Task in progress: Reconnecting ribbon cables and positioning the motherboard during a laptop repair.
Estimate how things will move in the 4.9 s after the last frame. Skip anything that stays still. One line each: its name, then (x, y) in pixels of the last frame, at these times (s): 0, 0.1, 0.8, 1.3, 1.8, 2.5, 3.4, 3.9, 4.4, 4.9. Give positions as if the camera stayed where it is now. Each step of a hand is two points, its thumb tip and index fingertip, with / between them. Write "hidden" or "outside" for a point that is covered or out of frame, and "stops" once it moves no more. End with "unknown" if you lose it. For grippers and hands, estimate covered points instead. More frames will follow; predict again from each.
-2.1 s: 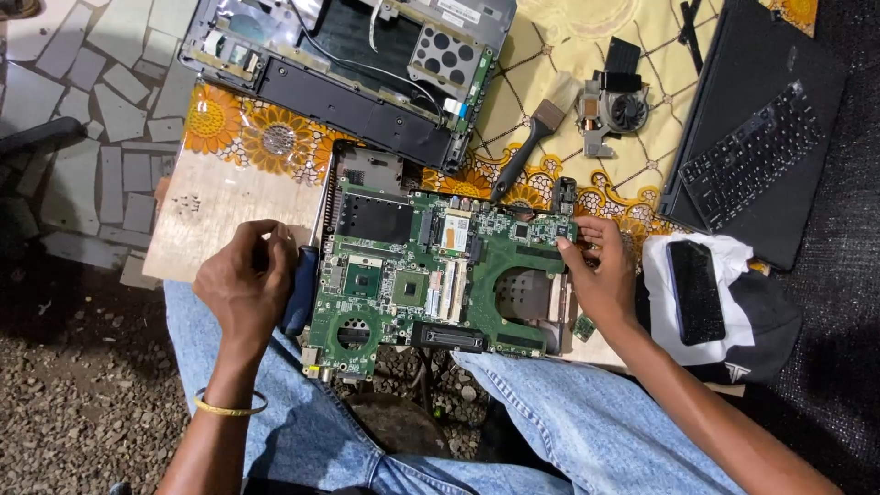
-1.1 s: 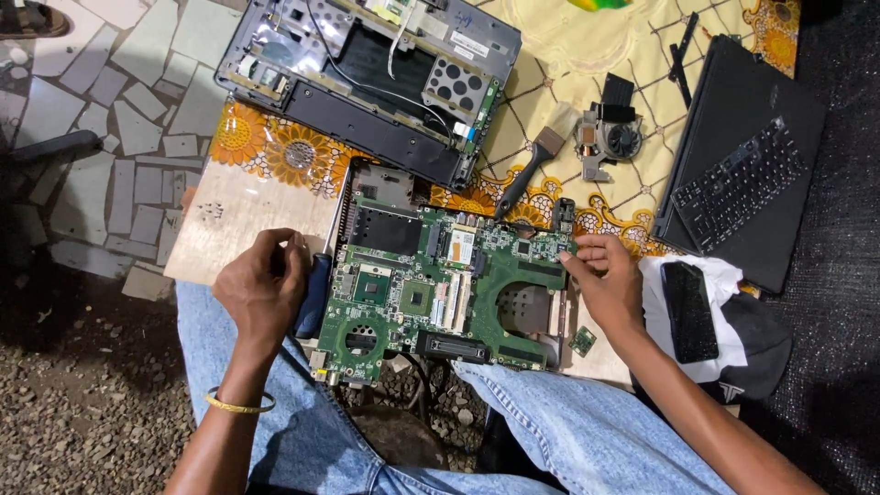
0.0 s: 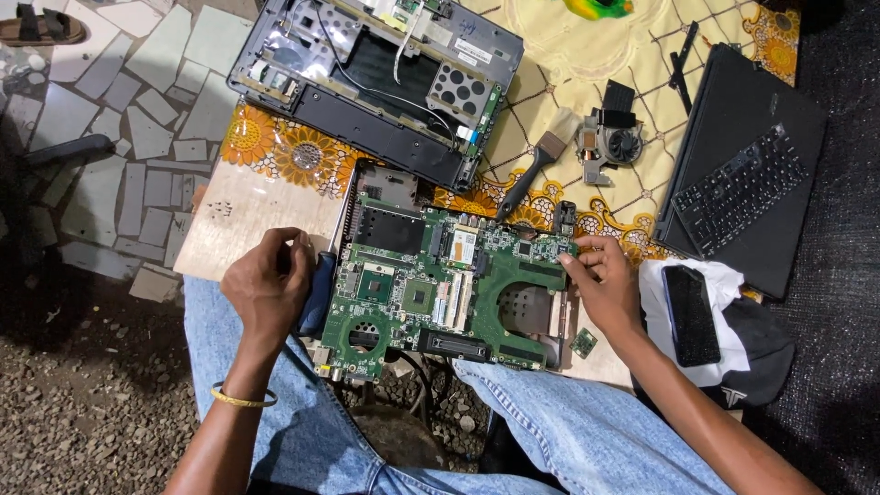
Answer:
thin grey and black antenna wires: (369, 91) (369, 91) (363, 83) (395, 180) (411, 219) (429, 262) (447, 283) (442, 276) (411, 262) (422, 260)
left hand: (299, 239)/(297, 238) (303, 239)/(301, 236) (313, 18)/(310, 24) (477, 228)/(490, 256) (495, 264)/(528, 268) (478, 355)/(487, 312) (458, 387)/(453, 396) (454, 384)/(450, 393) (445, 340)/(444, 344) (451, 327)/(451, 334)
right hand: (567, 256)/(580, 245) (566, 256)/(579, 246) (560, 258)/(574, 243) (565, 253)/(583, 238) (496, 281)/(489, 287) (479, 371)/(476, 372) (490, 423)/(496, 427) (488, 366)/(495, 370) (488, 348)/(489, 356) (491, 359)/(492, 362)

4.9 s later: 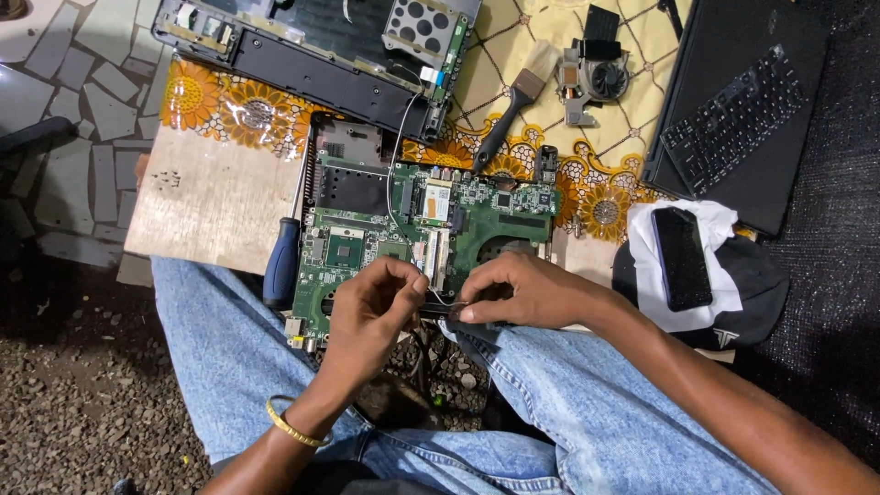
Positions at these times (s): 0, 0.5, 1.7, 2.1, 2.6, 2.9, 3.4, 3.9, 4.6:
thin grey and black antenna wires: (392, 220) (401, 211) (426, 193) (415, 202) (422, 204) (430, 201) (439, 200) (441, 207) (419, 205)
left hand: (421, 285)/(422, 292) (430, 267)/(429, 281) (381, 250)/(386, 239) (382, 242)/(396, 230) (415, 258)/(421, 250) (434, 242)/(443, 236) (417, 250)/(433, 243) (445, 273)/(454, 265) (375, 240)/(378, 200)
right hand: (466, 315)/(469, 319) (446, 283)/(439, 282) (479, 224)/(479, 212) (463, 235)/(460, 221) (462, 236)/(454, 228) (462, 240)/(453, 239) (467, 239)/(456, 236) (459, 243)/(455, 241) (446, 258)/(441, 257)

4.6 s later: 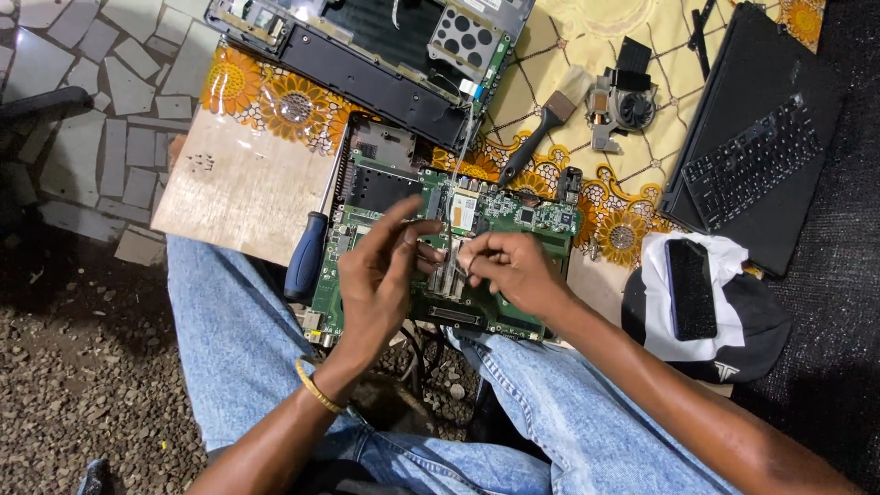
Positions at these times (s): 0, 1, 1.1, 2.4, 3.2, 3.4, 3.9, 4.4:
thin grey and black antenna wires: (451, 206) (447, 201) (449, 201) (459, 218) (453, 194) (462, 198) (434, 205) (434, 201)
left hand: (408, 236)/(416, 197) (434, 247)/(440, 246) (440, 247)/(446, 248) (470, 301)/(482, 284) (416, 255)/(426, 246) (431, 243)/(428, 236) (441, 255)/(449, 250) (440, 246)/(449, 242)
right hand: (469, 261)/(462, 259) (480, 246)/(473, 250) (477, 247)/(470, 251) (462, 269)/(460, 267) (477, 256)/(475, 247) (472, 263)/(469, 253) (468, 242)/(468, 229) (469, 236)/(466, 227)

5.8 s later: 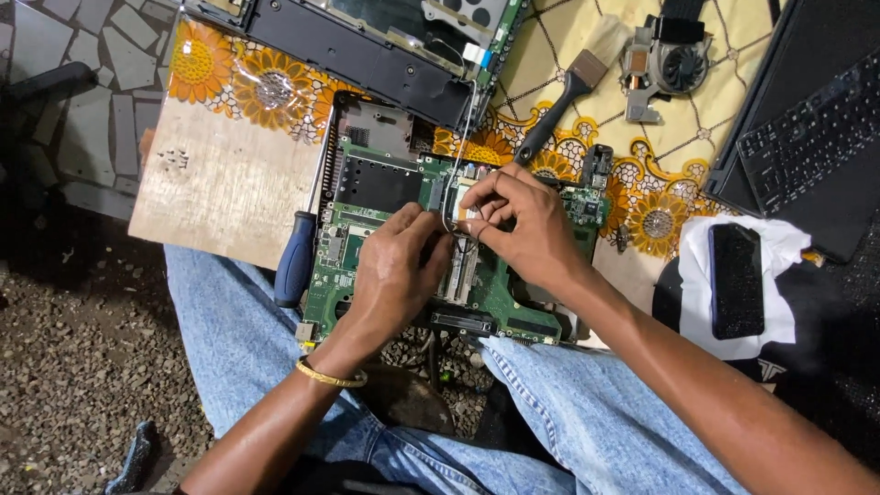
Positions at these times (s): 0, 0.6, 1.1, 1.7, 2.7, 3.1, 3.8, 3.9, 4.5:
thin grey and black antenna wires: (445, 197) (448, 196) (447, 197) (445, 196) (445, 194) (435, 188) (435, 187) (436, 185) (438, 177)

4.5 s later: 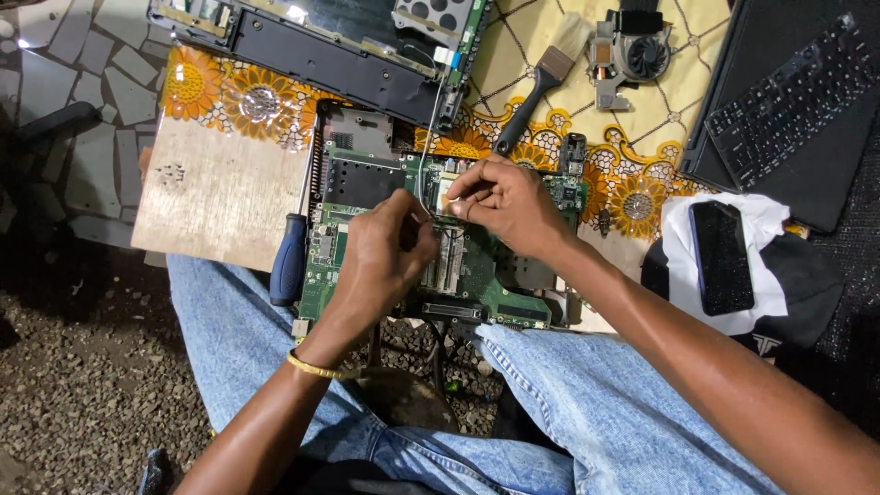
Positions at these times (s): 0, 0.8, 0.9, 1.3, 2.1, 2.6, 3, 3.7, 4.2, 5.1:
thin grey and black antenna wires: (421, 176) (429, 182) (427, 183) (426, 183) (424, 185) (425, 185) (426, 185) (414, 180) (413, 184) (382, 190)
left hand: (428, 232)/(424, 227) (431, 231)/(432, 231) (431, 230)/(432, 231) (431, 230)/(430, 230) (432, 231)/(431, 231) (433, 231)/(431, 230) (431, 231)/(431, 230) (402, 222)/(416, 213) (432, 229)/(437, 225) (442, 241)/(443, 238)
right hand: (458, 208)/(454, 194) (452, 213)/(452, 195) (453, 212)/(452, 195) (455, 214)/(452, 196) (459, 214)/(451, 196) (460, 212)/(451, 196) (460, 214)/(448, 200) (461, 205)/(453, 197) (455, 224)/(450, 194) (470, 219)/(468, 215)

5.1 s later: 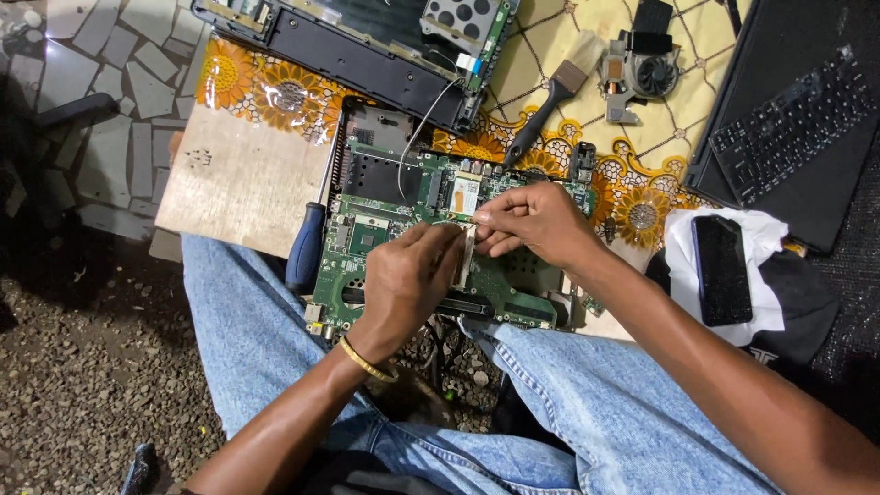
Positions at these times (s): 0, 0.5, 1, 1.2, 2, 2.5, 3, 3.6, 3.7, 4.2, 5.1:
thin grey and black antenna wires: (401, 186) (400, 187) (395, 183) (395, 181) (394, 176) stops

